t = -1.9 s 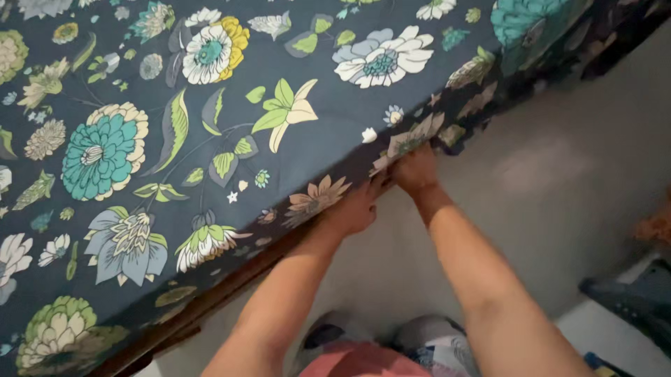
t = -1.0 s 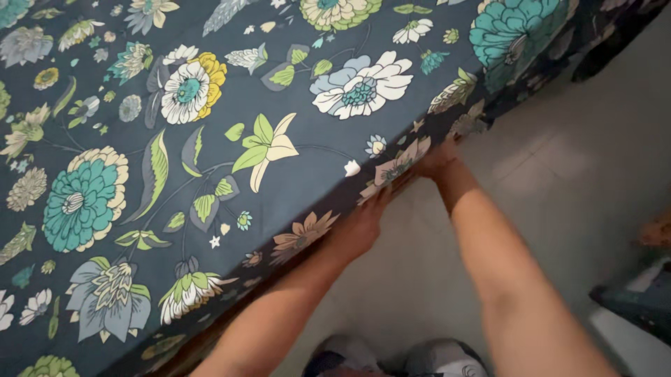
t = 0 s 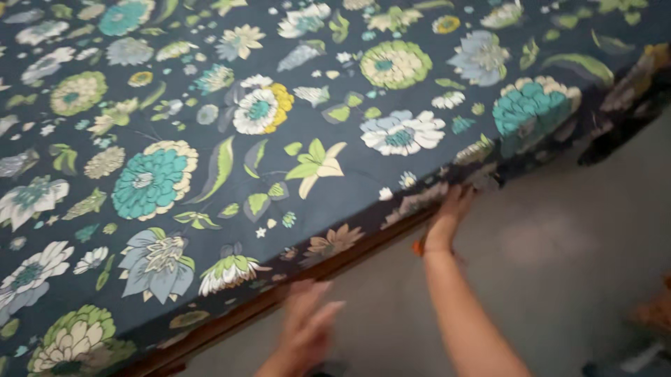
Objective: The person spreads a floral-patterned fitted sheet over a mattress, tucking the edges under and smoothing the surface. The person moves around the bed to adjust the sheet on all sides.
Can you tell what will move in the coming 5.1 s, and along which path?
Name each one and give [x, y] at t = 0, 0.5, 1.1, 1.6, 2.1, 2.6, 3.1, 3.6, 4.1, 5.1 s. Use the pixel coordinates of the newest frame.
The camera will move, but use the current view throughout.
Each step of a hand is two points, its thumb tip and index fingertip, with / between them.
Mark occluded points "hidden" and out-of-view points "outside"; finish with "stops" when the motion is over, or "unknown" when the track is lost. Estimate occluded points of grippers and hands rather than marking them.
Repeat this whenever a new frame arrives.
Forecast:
dark blue floral bed sheet: [241, 147] [222, 143] [219, 152] [179, 216] [130, 254] [153, 246] [218, 213] [326, 135] [366, 102] [409, 47]
left hand: [324, 313]/[335, 304] [253, 295]/[239, 287] [248, 288]/[231, 276] [107, 358]/[66, 370] outside outside [362, 319]/[360, 283] [460, 200]/[484, 178] [478, 202]/[489, 183] [491, 204]/[501, 184]
right hand: [457, 186]/[468, 178] [426, 182]/[447, 175] [404, 183]/[425, 174] [353, 250]/[373, 231] [339, 213]/[363, 206] [345, 212]/[361, 202] [469, 206]/[473, 191] [491, 168]/[495, 152] [493, 169]/[496, 157] [545, 159]/[549, 151]

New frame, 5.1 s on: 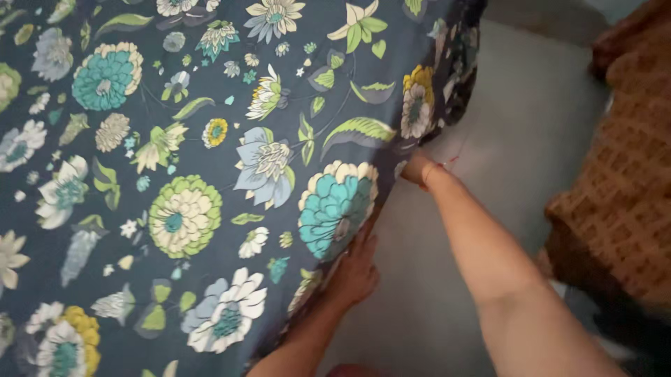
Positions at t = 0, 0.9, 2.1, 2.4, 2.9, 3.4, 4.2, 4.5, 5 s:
dark blue floral bed sheet: [199, 168] [234, 192] [278, 105] [278, 81] [270, 53] [297, 84] [303, 26] [342, 3] outside
left hand: [369, 268]/[369, 238] [369, 264]/[370, 232] [433, 125]/[434, 106] [434, 122]/[436, 99] [440, 138]/[439, 111] [423, 136]/[421, 132] [442, 104]/[448, 79] [486, 83]/[487, 64] [488, 48]/[489, 5]
right hand: [397, 173]/[398, 158] [390, 176]/[388, 150] [427, 124]/[419, 115] [423, 105]/[419, 101] [432, 113]/[425, 111] [428, 92]/[421, 97] [471, 12]/[459, 26] outside/[487, 1] [497, 10]/[480, 17]

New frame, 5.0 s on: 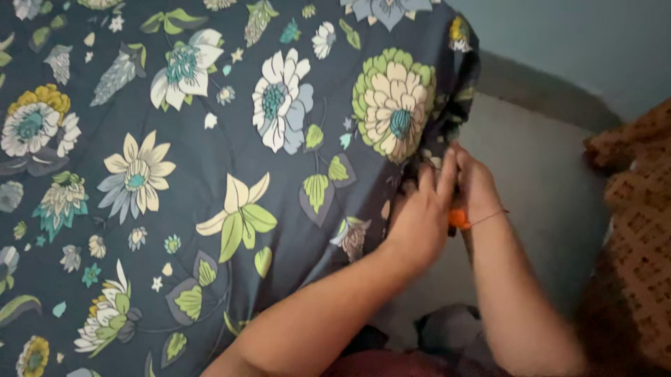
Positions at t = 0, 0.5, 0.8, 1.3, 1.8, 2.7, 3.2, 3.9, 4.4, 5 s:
dark blue floral bed sheet: [210, 168] [229, 188] [232, 184] [226, 158] [198, 188] [162, 312] [159, 315] outside outside outside
left hand: [440, 213]/[440, 161] [463, 168]/[451, 152] [481, 191]/[484, 170] [492, 198]/[506, 168] [493, 232]/[489, 176] [379, 368]/[369, 334] [328, 354]/[341, 333] outside outside outside/[274, 369]
right hand: [459, 146]/[438, 148] [451, 187]/[435, 170] [454, 168]/[439, 154] [471, 120]/[460, 113] [526, 127]/[521, 123] [368, 256]/[367, 247] [354, 321]/[346, 311] [341, 332]/[338, 326] [348, 271]/[324, 265] [361, 250]/[340, 245]

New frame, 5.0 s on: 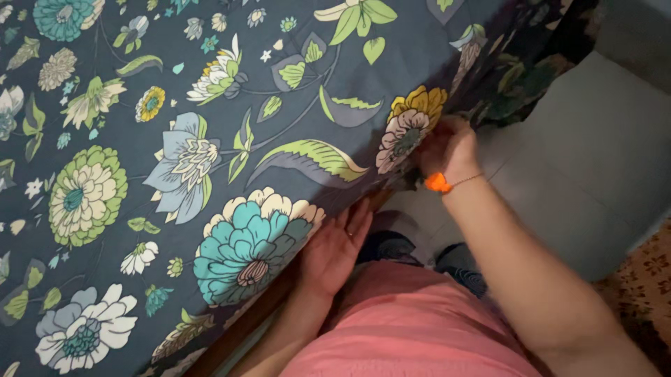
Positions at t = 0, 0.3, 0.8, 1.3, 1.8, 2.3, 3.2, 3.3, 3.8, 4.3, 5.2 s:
dark blue floral bed sheet: [199, 152] [211, 132] [241, 95] [235, 118] [259, 66] [282, 61] [302, 27] [304, 13] [331, 18] [346, 1] [335, 6]
left hand: [328, 219]/[338, 192] [319, 217]/[339, 197] [316, 224]/[344, 193] [379, 173]/[390, 160] [403, 149]/[417, 128] [453, 151]/[447, 110] [471, 146]/[442, 105] [473, 147]/[447, 97] [493, 100]/[499, 56] [513, 93]/[508, 41] [516, 95]/[516, 40]
right hand: [445, 112]/[424, 106] [423, 170]/[419, 150] [388, 148]/[380, 142] [412, 168]/[401, 153] [440, 126]/[443, 117] [438, 87]/[438, 78] [495, 60]/[492, 55] [499, 51]/[493, 49] [492, 40]/[490, 30] [543, 44]/[552, 21] [551, 4]/outside

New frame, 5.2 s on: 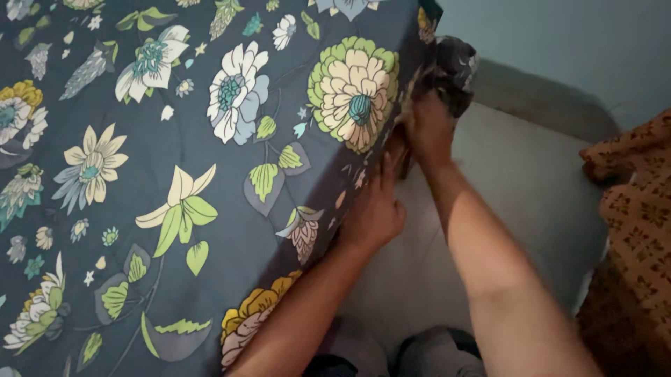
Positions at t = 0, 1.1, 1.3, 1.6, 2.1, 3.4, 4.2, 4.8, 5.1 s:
dark blue floral bed sheet: [189, 168] [149, 129] [151, 78] [178, 47] [146, 50] [164, 11] [157, 56] [148, 2] outside
left hand: [396, 208]/[380, 157] [482, 41]/[471, 35] outside [428, 5]/[420, 7] [432, 5]/outside [429, 8]/[413, 10] outside outside outside
right hand: [406, 113]/[411, 96] [391, 137]/[392, 114] [396, 134]/[392, 104] [397, 130]/[389, 92] [408, 146]/[403, 140] [443, 25]/[430, 44] outside [385, 13]/[368, 17] outside

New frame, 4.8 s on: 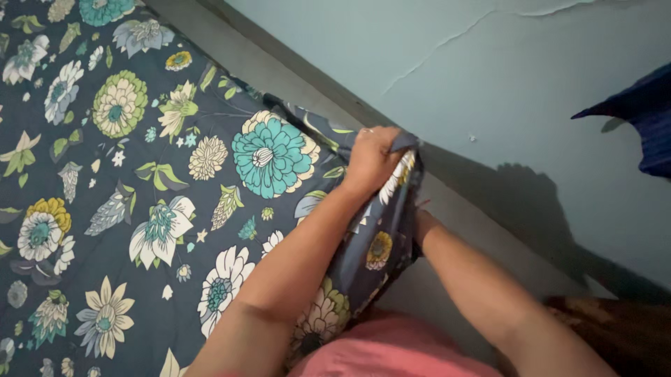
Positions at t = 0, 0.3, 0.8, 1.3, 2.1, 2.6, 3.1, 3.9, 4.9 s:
dark blue floral bed sheet: [163, 199] [165, 202] [163, 189] [188, 187] [209, 194] [212, 210] [219, 233] [229, 240] [263, 240]
left hand: [406, 145]/[406, 142] [413, 153]/[413, 137] [396, 131]/[396, 106] [421, 164]/[418, 121] [405, 147]/[396, 137] [398, 215]/[390, 197] unknown
right hand: [380, 183]/[364, 181] [404, 163]/[387, 159] [433, 109]/[422, 109] [454, 170]/[454, 170] [445, 227]/[450, 224] [456, 226]/[453, 228] [424, 265]/[416, 250] [404, 278]/[402, 263] [379, 263]/[380, 244]

